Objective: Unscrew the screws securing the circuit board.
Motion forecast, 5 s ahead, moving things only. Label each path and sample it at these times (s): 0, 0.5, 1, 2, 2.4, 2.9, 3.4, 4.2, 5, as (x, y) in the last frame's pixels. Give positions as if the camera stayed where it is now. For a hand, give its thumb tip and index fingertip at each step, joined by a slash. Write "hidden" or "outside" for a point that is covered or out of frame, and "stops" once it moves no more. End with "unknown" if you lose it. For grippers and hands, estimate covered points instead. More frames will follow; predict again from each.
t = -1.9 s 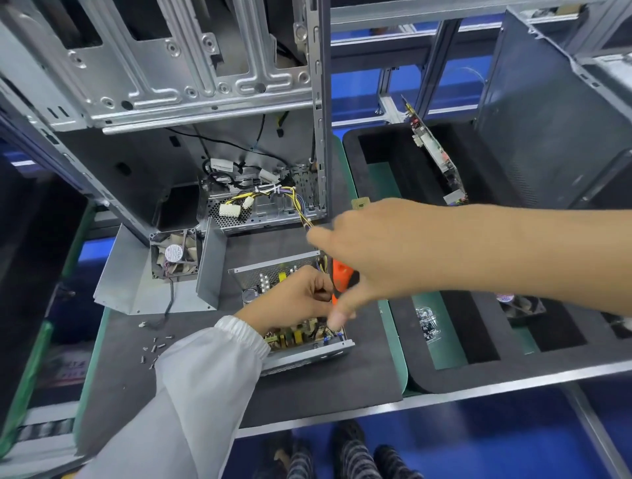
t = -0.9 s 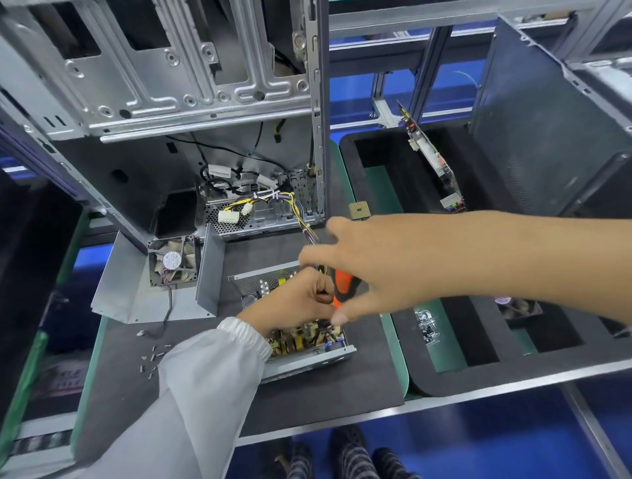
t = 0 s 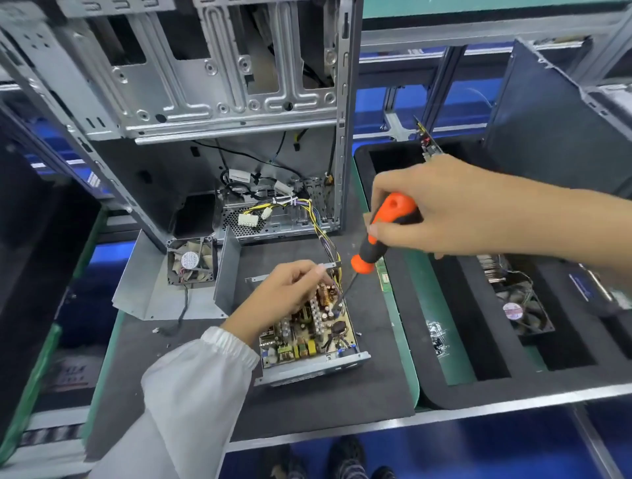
orange and black screwdriver: (375, 243) (374, 216) (422, 238) (329, 294) (321, 303) (318, 308) (327, 311) (345, 332) (334, 334)
open power supply with circuit board: (308, 326) (309, 325) (300, 301) (306, 324) (308, 327) (306, 325) (305, 328) stops
left hand: (323, 264)/(330, 285) (304, 259)/(296, 283) (371, 333)/(358, 315) (300, 281)/(302, 307) (315, 311)/(321, 309) (316, 324)/(325, 322) (339, 340)/(335, 334) (350, 344)/(354, 331) (340, 339)/(338, 333)
right hand: (370, 226)/(379, 223) (379, 191)/(394, 191) (422, 223)/(439, 219) (314, 296)/(334, 276) (307, 306)/(325, 288) (303, 318)/(315, 297) (321, 349)/(329, 295) (367, 325)/(324, 333) (304, 318)/(311, 298)

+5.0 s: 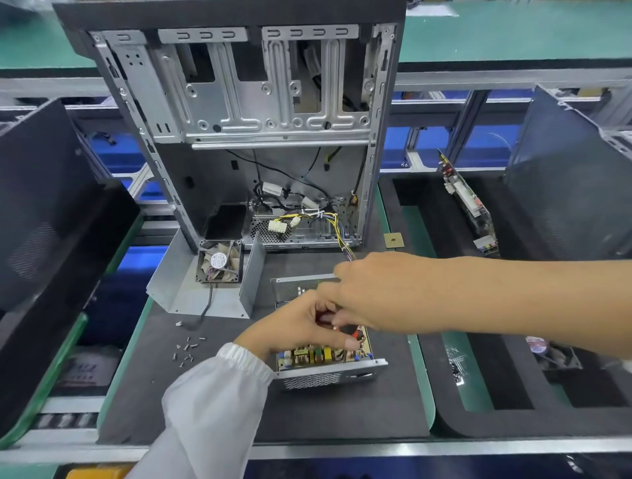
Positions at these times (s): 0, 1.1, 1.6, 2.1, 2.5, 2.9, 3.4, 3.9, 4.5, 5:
orange and black screwdriver: (354, 334) hidden hidden (349, 332) (373, 335) (366, 347) (355, 333) (369, 317) (361, 330) (358, 335)
left hand: (359, 342)/(358, 333) (371, 350)/(361, 337) (349, 351)/(343, 339) (332, 321)/(338, 309) (342, 298)/(348, 297) (348, 304)/(353, 303) (344, 311)/(350, 315) (343, 310)/(352, 314) (341, 305)/(349, 311) (345, 308)/(353, 315)

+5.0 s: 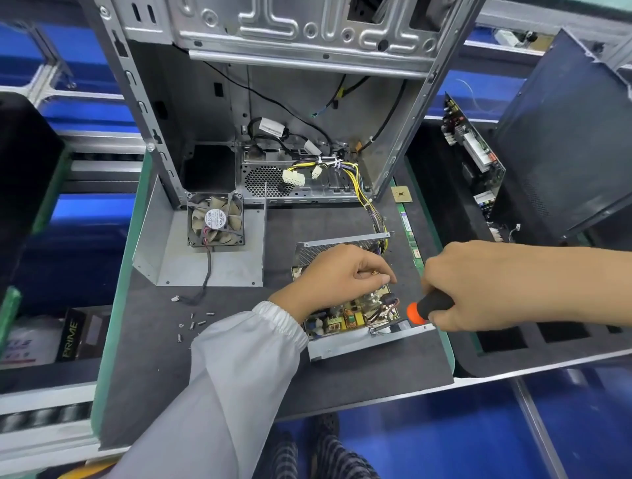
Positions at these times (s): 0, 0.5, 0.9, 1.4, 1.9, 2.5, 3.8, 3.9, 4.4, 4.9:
orange and black screwdriver: (427, 307) (422, 310) (408, 317) (414, 299) (414, 278) (416, 300) (439, 298) (441, 287) (415, 285) (423, 285)
open power supply with circuit board: (352, 299) (351, 301) (350, 301) (349, 302) (350, 303) (354, 303) (377, 307) (374, 306) (375, 303) (368, 305)
left hand: (386, 273)/(395, 280) (387, 276)/(395, 281) (386, 288)/(405, 293) (411, 325)/(399, 311) (419, 323)/(408, 296) (404, 322)/(385, 307) (415, 320)/(409, 305) (424, 324)/(408, 307) (413, 314)/(407, 291) (405, 308)/(390, 292)
right hand: (420, 312)/(445, 301) (418, 310)/(447, 302) (445, 291)/(439, 294) (390, 311)/(423, 269) (400, 317)/(430, 265) (403, 305)/(398, 285) (433, 319)/(410, 291) (414, 317)/(421, 264) (406, 281)/(397, 253) (432, 295)/(401, 282)

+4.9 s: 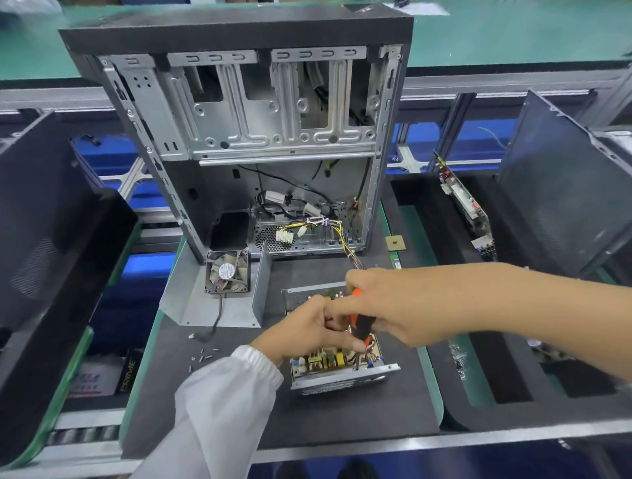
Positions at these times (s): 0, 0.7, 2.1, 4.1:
orange and black screwdriver: (361, 324) (365, 323) (372, 303) (360, 318)
open power supply with circuit board: (334, 344) (333, 338) (333, 330) (331, 330)
left hand: (365, 347)/(356, 333) (359, 345)/(355, 322) (330, 348)/(336, 353) (341, 361)/(335, 390)
right hand: (369, 333)/(344, 321) (346, 320)/(351, 307) (373, 320)/(365, 313) (355, 335)/(355, 327)

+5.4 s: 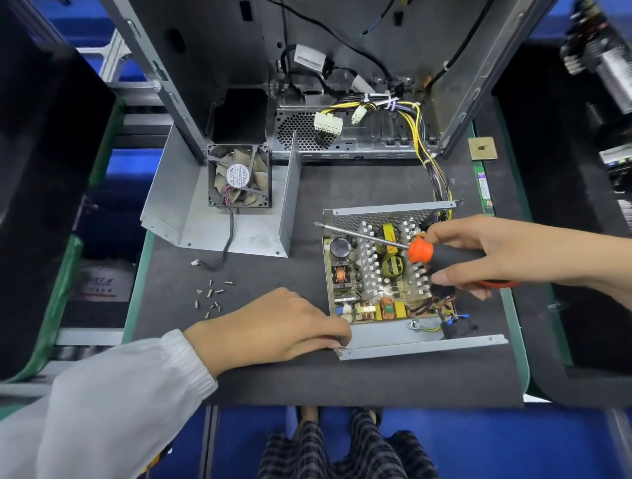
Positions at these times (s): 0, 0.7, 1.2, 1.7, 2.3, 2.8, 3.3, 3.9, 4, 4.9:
orange and black screwdriver: (437, 255) (437, 255) (437, 254) (437, 254) (434, 254) (479, 226) outside outside outside outside
open power supply with circuit board: (393, 282) (393, 282) (393, 282) (393, 282) (393, 282) (393, 282) (400, 278) (397, 278) (399, 279) (402, 294)
left hand: (342, 337)/(342, 338) (342, 335)/(342, 336) (348, 332)/(347, 332) (226, 259)/(225, 263) (206, 265)/(236, 263) (241, 231)/(273, 232) (469, 195)/(431, 205) (472, 199)/(458, 218) (491, 200)/(455, 226) (473, 215)/(468, 225)
right hand: (427, 281)/(425, 271) (428, 281)/(425, 272) (427, 281)/(424, 270) (429, 281)/(426, 269) (427, 280)/(424, 268) (485, 246)/(451, 230) outside outside (628, 205)/outside (614, 208)/outside

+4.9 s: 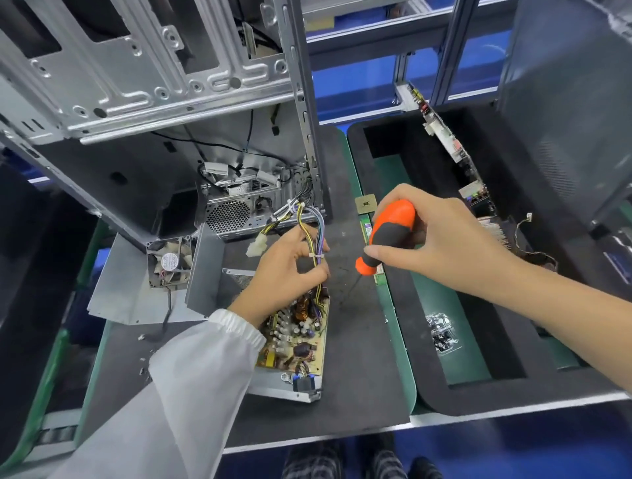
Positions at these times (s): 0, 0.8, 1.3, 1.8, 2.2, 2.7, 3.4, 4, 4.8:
orange and black screwdriver: (382, 242) (347, 257) (338, 255) (331, 250) (313, 265) (310, 256) (316, 263) (320, 256) (325, 246)
open power supply with circuit board: (288, 336) (291, 337) (290, 336) (290, 336) (272, 338) (275, 336) (275, 334) (271, 339) (278, 341)
left hand: (327, 265)/(327, 273) (321, 242)/(304, 272) (321, 241)/(304, 269) (323, 241)/(303, 266) (300, 269)/(312, 232) (324, 274)/(333, 251) (325, 281)/(332, 262) (325, 270)/(337, 254) (338, 271)/(331, 247)
right hand: (366, 253)/(380, 228) (329, 269)/(339, 237) (322, 266)/(332, 236) (317, 264)/(329, 234) (324, 263)/(299, 263) (280, 254)/(322, 249) (321, 256)/(287, 256) (301, 259)/(310, 244) (289, 243)/(338, 247)

